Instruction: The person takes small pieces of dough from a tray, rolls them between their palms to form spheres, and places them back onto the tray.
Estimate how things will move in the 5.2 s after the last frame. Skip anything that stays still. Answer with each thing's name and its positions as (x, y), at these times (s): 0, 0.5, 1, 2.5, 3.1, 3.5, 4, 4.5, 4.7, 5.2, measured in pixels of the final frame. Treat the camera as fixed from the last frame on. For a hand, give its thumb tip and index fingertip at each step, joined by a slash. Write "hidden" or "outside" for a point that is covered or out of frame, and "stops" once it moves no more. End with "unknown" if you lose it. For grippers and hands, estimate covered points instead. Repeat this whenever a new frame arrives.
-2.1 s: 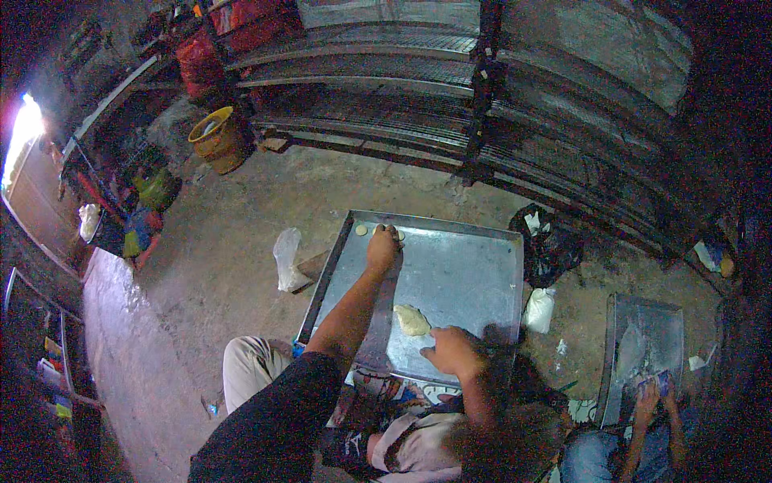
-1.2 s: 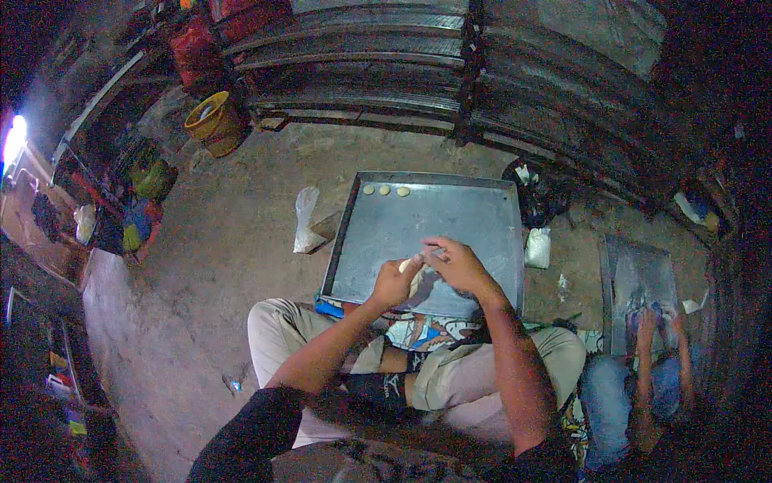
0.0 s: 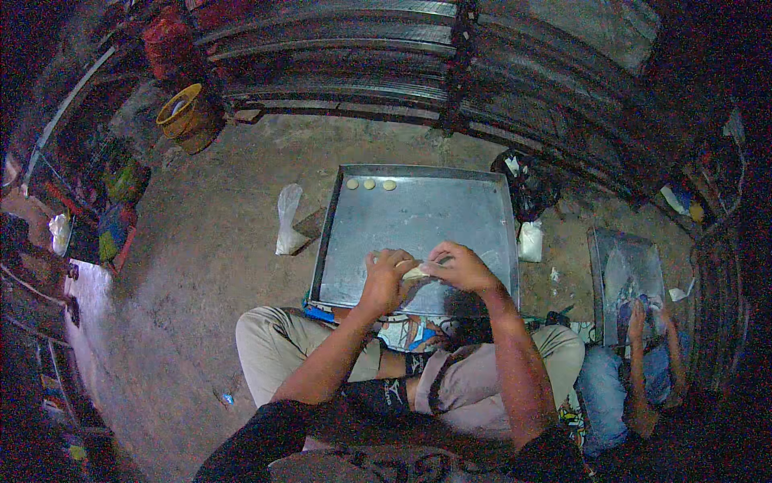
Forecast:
large dough lump: (417, 272) (429, 271) (428, 273) (426, 286) (424, 292) stops
small dough piece: hidden hidden hidden (452, 261) (424, 251) (411, 258) stops
left hand: (416, 279)/(418, 263) (428, 279)/(426, 264) (426, 283)/(424, 276) (432, 281)/(427, 279) (419, 267)/(418, 251) (411, 261)/(412, 262) (420, 265)/(422, 261) (410, 261)/(407, 254) (409, 263)/(410, 254) (408, 260)/(414, 263)
right hand: (428, 269)/(433, 263) (431, 267)/(436, 258) (430, 279)/(428, 263) (447, 253)/(452, 265) (430, 258)/(426, 249) (417, 263)/(421, 246) (424, 257)/(426, 255) (425, 253)/(418, 265) (418, 259)/(415, 273) (415, 271)/(421, 264)

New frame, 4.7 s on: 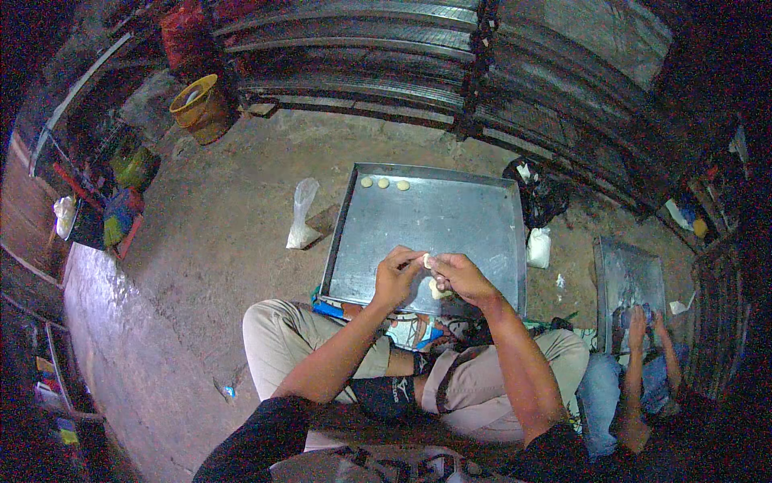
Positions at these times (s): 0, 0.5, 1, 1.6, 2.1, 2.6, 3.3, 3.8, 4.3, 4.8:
small dough piece: (427, 260) (428, 262) (430, 262) (426, 267) (438, 280) (428, 265) (427, 256) stops
left hand: (423, 262)/(423, 254) (421, 260)/(427, 263) (423, 263)/(424, 267) (420, 258)/(426, 267) (433, 280)/(418, 286) (424, 262)/(420, 267) (425, 263)/(424, 262) (427, 263)/(431, 253) (427, 268)/(420, 254) (425, 261)/(428, 257)
right hand: (432, 259)/(427, 273) (427, 270)/(434, 264) (426, 274)/(432, 258) (420, 277)/(429, 260) (433, 290)/(439, 277) (425, 276)/(429, 261) (432, 255)/(433, 264) (436, 257)/(435, 254) (425, 267)/(430, 270) (429, 260)/(433, 265)

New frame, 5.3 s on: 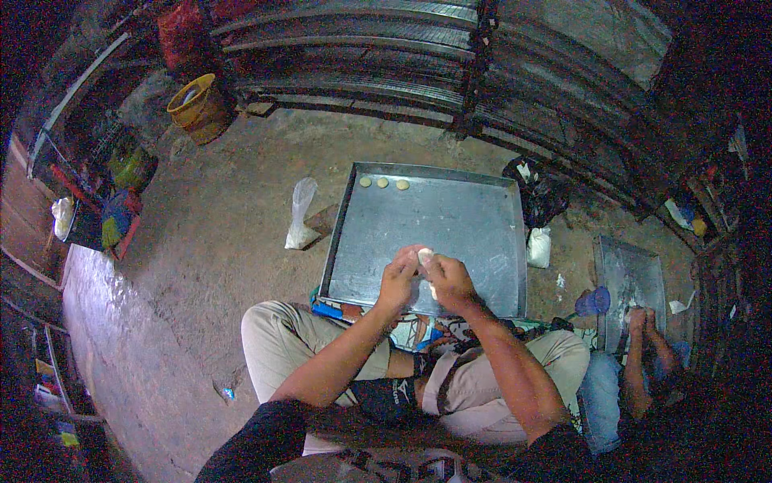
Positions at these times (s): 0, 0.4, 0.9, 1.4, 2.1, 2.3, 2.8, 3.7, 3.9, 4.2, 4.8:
right hand: (424, 259)/(425, 274) (430, 260)/(425, 275) (423, 264)/(416, 274) (427, 255)/(415, 269) (428, 260)/(419, 268) (432, 258)/(423, 266) (438, 248)/(418, 260) (436, 248)/(437, 255) (432, 250)/(424, 256) (433, 261)/(423, 267) (430, 258)/(419, 260)

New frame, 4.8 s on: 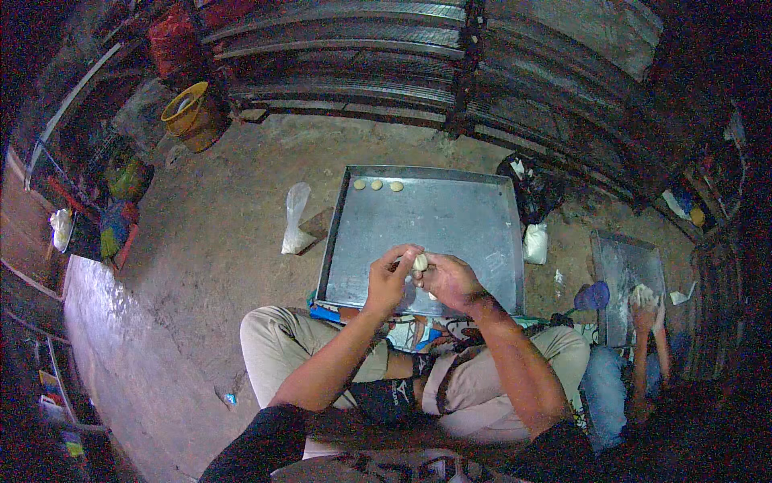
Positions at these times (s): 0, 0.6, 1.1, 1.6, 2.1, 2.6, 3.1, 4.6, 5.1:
left hand: (413, 254)/(418, 253) (427, 267)/(431, 257) (417, 259)/(429, 254) (398, 251)/(414, 260) (427, 271)/(437, 255) (411, 263)/(412, 260) (415, 256)/(424, 250) (430, 274)/(434, 253) (405, 256)/(422, 255)

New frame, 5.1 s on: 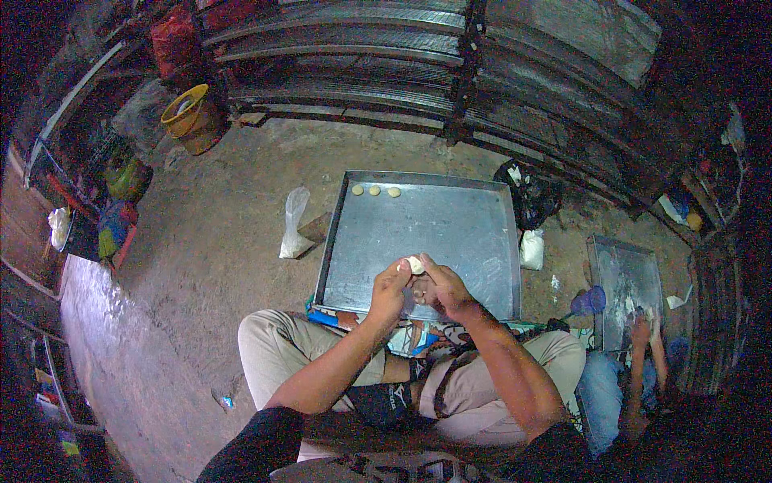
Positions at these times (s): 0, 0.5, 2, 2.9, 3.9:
left hand: (403, 261)/(420, 261) (427, 280)/(433, 258) (424, 280)/(432, 258) (415, 271)/(430, 256) (419, 269)/(436, 266)

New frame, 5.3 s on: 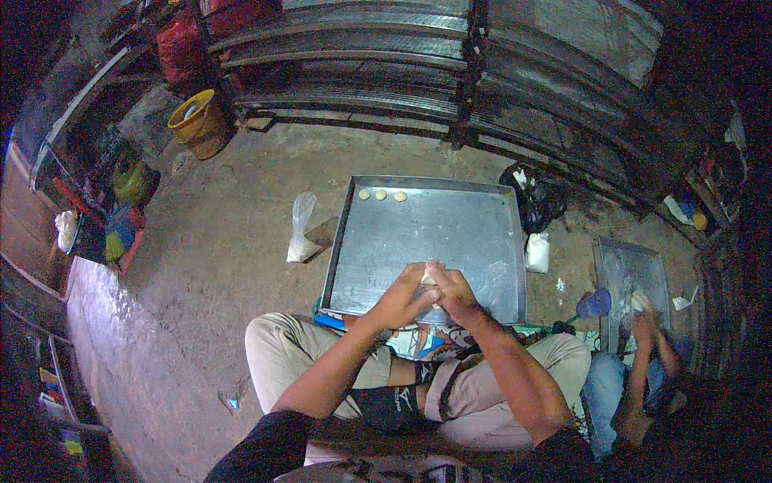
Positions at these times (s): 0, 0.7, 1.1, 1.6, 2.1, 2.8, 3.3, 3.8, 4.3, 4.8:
small dough piece: (427, 277) (425, 274) (419, 266) (425, 272) (416, 268) stops
left hand: (433, 289)/(439, 267) (418, 268)/(423, 262) (421, 272)/(421, 264) (426, 277)/(430, 261) (407, 261)/(418, 259) (405, 262)/(418, 260) (404, 261)/(428, 259) (417, 270)/(429, 265) (410, 263)/(428, 258) (416, 272)/(421, 259)
right hand: (431, 269)/(426, 283) (426, 271)/(419, 282) (432, 261)/(419, 271) (428, 267)/(422, 270) (427, 266)/(415, 272) (427, 265)/(417, 273) (424, 270)/(413, 276) (426, 266)/(421, 265) (419, 274)/(411, 279) (426, 266)/(415, 283)

